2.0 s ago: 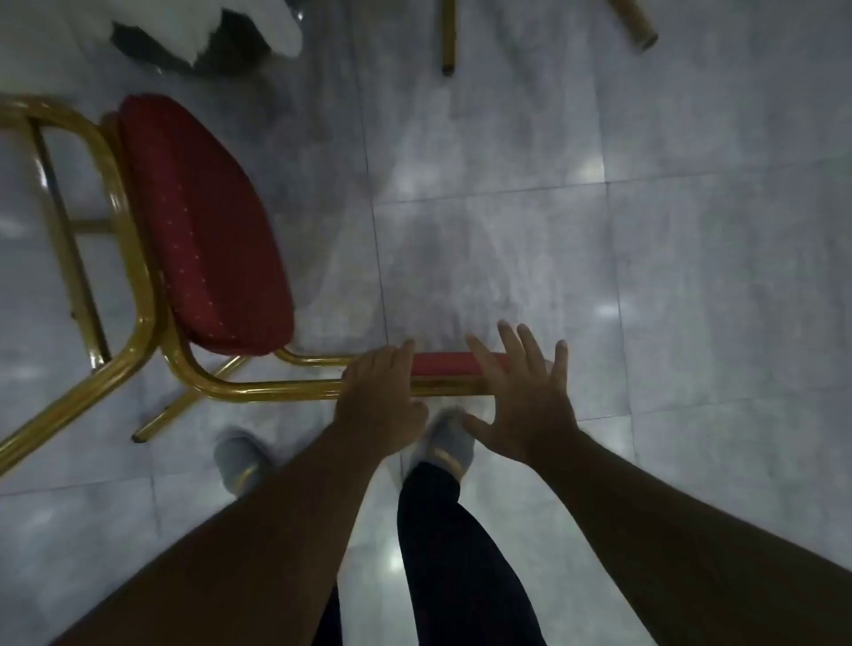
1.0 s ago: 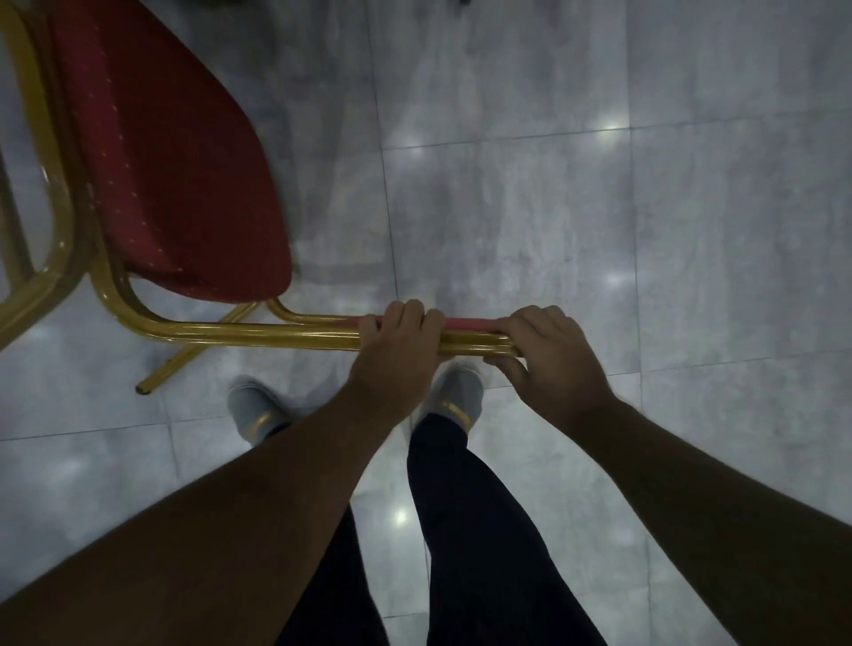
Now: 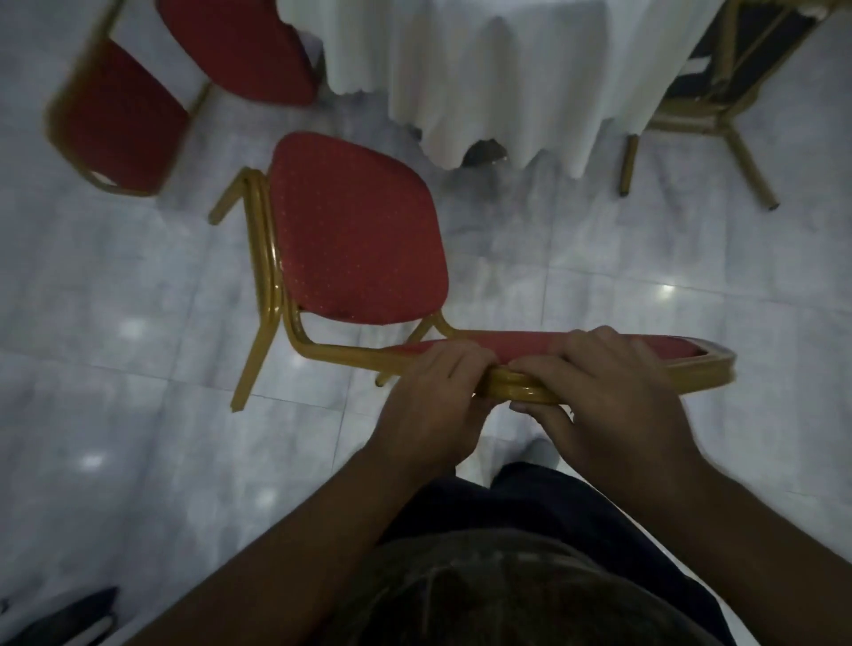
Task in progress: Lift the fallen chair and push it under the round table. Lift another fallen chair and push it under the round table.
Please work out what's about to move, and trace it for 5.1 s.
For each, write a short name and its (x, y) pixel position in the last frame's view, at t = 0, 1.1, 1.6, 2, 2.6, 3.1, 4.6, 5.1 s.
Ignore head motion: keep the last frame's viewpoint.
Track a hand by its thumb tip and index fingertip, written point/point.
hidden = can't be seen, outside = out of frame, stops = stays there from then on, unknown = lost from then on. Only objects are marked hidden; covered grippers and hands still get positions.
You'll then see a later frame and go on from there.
red chair with gold frame: (359, 237) (121, 316) (126, 253) (264, 192) (404, 142) (411, 115) (453, 150) (453, 150)
left hand: (490, 388)/(489, 368) (286, 494)/(247, 455) (264, 405)/(206, 389) (352, 342)/(289, 320) (437, 275)/(367, 256) (419, 197)/(374, 201) (561, 114)/(561, 134) outside
right hand: (523, 394)/(521, 366) (308, 508)/(316, 450) (278, 391)/(326, 357) (369, 350)/(411, 322) (444, 285)/(488, 266) (440, 230)/(491, 219) (623, 187)/(639, 198) outside

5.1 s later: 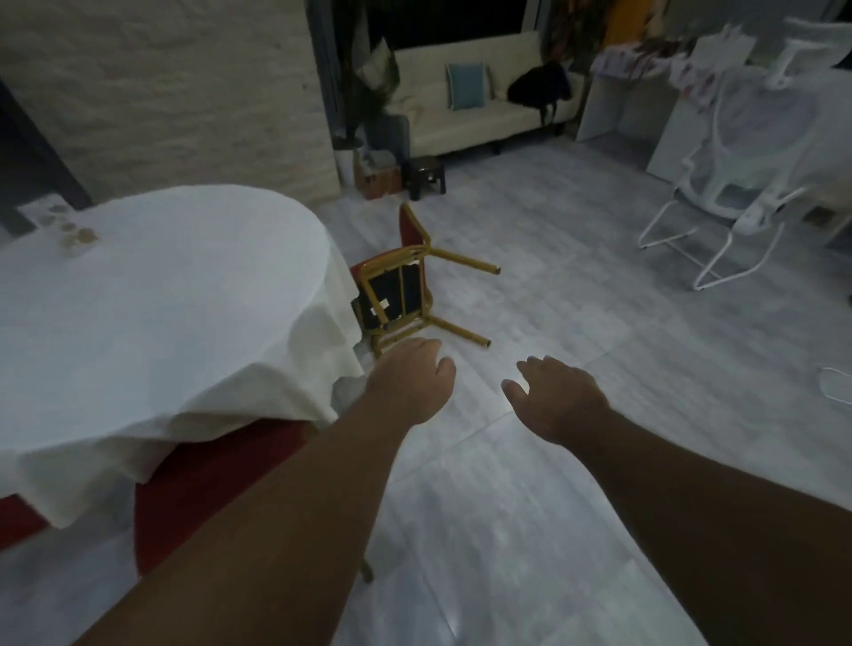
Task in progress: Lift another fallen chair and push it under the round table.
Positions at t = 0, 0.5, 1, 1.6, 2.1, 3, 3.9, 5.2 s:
red chair with gold frame: (395, 290) (395, 290) (395, 290) (395, 290) (395, 290) (395, 290) (382, 299) (421, 240)
left hand: (445, 355)/(436, 351) (476, 261)/(467, 267) (520, 196)/(508, 193) (508, 158)/(494, 160) (469, 146)/(456, 153) (410, 171)/(400, 182) (408, 218)/(404, 223) (458, 129)/(453, 132)
right hand: (509, 378)/(521, 369) (524, 270)/(534, 265) (542, 203)/(548, 200) (527, 157)/(526, 155) (475, 138)/(471, 138) (413, 168)/(401, 171) (407, 214)/(403, 215) (457, 122)/(451, 128)

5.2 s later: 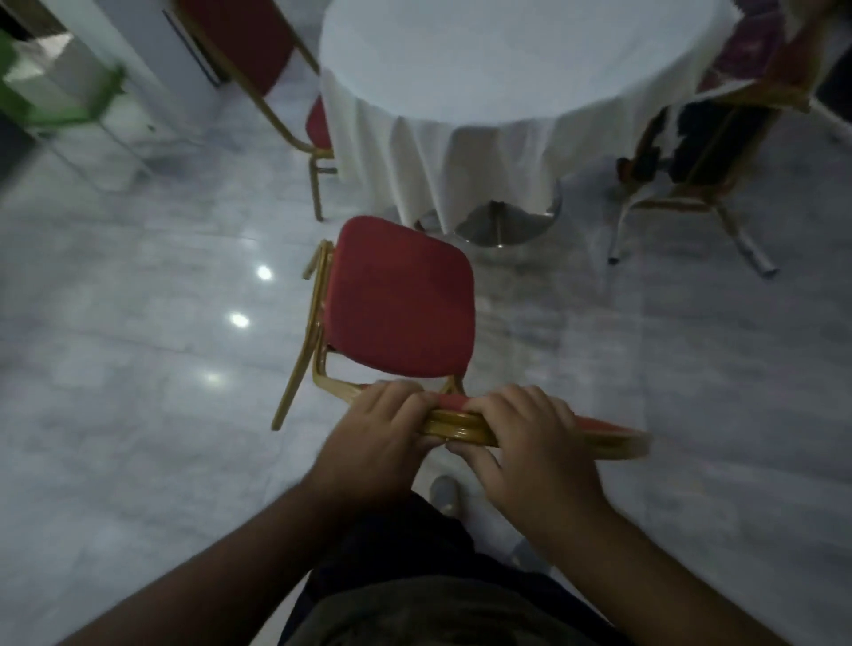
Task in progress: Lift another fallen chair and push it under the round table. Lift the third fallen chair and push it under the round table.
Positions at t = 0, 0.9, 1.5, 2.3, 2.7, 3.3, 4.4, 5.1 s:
red chair with gold frame: (399, 300) (268, 308) (336, 238) (414, 165) (406, 154) (401, 148) (500, 116) (500, 116)
left hand: (440, 432)/(437, 400) (202, 420)/(172, 403) (313, 309)/(276, 298) (395, 193)/(373, 205) (392, 175)/(374, 188) (393, 171)/(381, 179) outside outside
right hand: (453, 437)/(467, 420) (223, 427)/(255, 412) (327, 306)/(360, 311) (434, 202)/(455, 217) (433, 179)/(455, 198) (431, 171)/(453, 192) outside outside

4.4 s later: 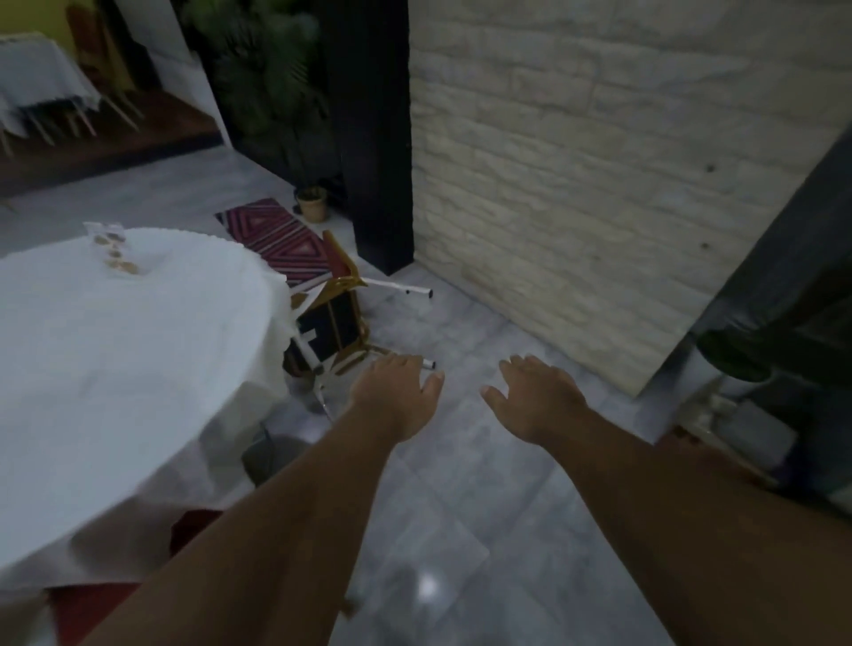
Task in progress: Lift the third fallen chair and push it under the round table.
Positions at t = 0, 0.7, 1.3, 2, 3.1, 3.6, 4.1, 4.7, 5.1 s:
red chair with gold frame and white-wrapped legs: (328, 326) (328, 326) (328, 326) (328, 326) (328, 326) (323, 337) (323, 337) (315, 308) (323, 292)
left hand: (436, 370)/(416, 360) (471, 243)/(454, 240) (461, 187)/(442, 191) (397, 165)/(381, 173) (336, 206)/(324, 217) (343, 240)/(335, 247) (343, 244)/(337, 245) (339, 209)/(331, 208) (346, 184)/(341, 189)
right hand: (484, 382)/(505, 354) (490, 245)/(500, 237) (487, 190)/(484, 188) (405, 159)/(400, 158) (331, 200)/(317, 203) (341, 238)/(331, 241) (337, 237)/(331, 237) (329, 195)/(324, 200) (337, 170)/(331, 175)

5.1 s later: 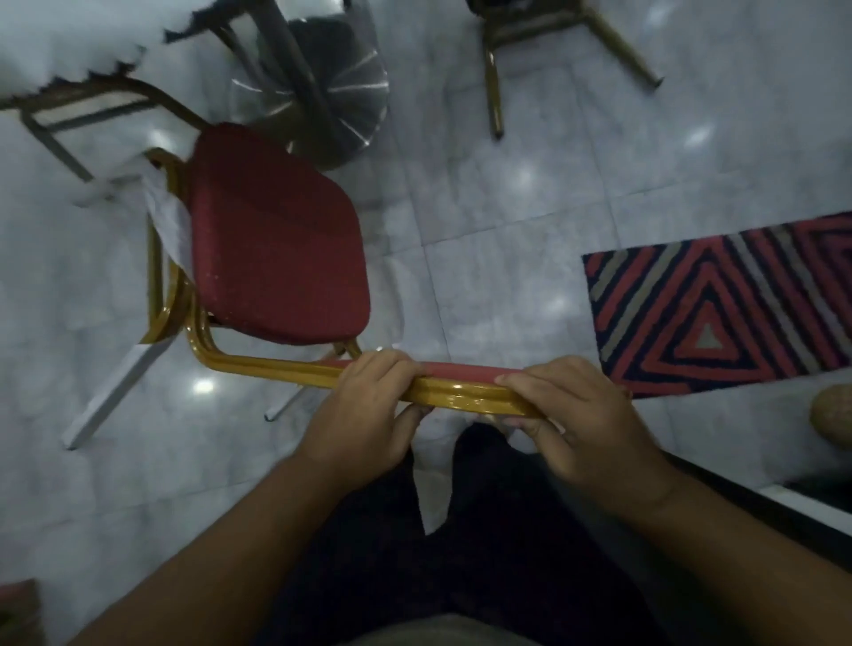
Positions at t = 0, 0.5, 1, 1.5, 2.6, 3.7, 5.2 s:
red chair with gold frame and white-wrapped legs: (277, 240) (126, 290) (61, 333) (43, 355) (199, 234) (212, 166) (302, 149)
left hand: (421, 403)/(425, 378) (113, 569)/(119, 526) outside outside outside outside outside
right hand: (508, 408)/(505, 376) (83, 593)/(97, 533) outside outside (38, 520)/(59, 486) (19, 261)/(100, 264) outside

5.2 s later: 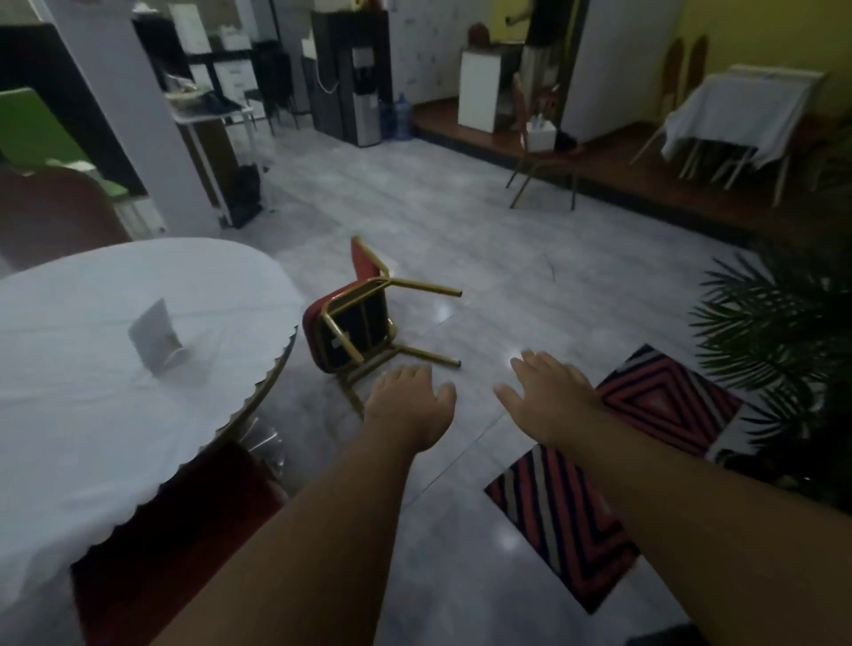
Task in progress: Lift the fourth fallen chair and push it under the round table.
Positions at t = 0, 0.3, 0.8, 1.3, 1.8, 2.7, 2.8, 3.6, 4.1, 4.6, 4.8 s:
red chair with gold frame: (350, 326) (350, 326) (350, 326) (350, 326) (350, 326) (350, 326) (350, 326) (350, 326) (357, 332) (343, 300) (348, 285)
left hand: (448, 380)/(426, 362) (498, 313)/(478, 299) (512, 226)/(499, 220) (534, 193)/(520, 191) (485, 165)/(472, 168) (387, 161)/(377, 171) (382, 166)/(372, 177) (365, 227)/(354, 238) (364, 250)/(362, 250) (360, 213)/(358, 217) (366, 196)/(363, 201)
right hand: (497, 379)/(515, 351) (525, 316)/(539, 299) (527, 221)/(541, 214) (543, 187)/(550, 184) (496, 160)/(498, 159) (388, 160)/(377, 161) (382, 165)/(371, 167) (364, 229)/(350, 236) (363, 243)/(358, 245) (356, 204)/(351, 208) (361, 186)/(358, 191)

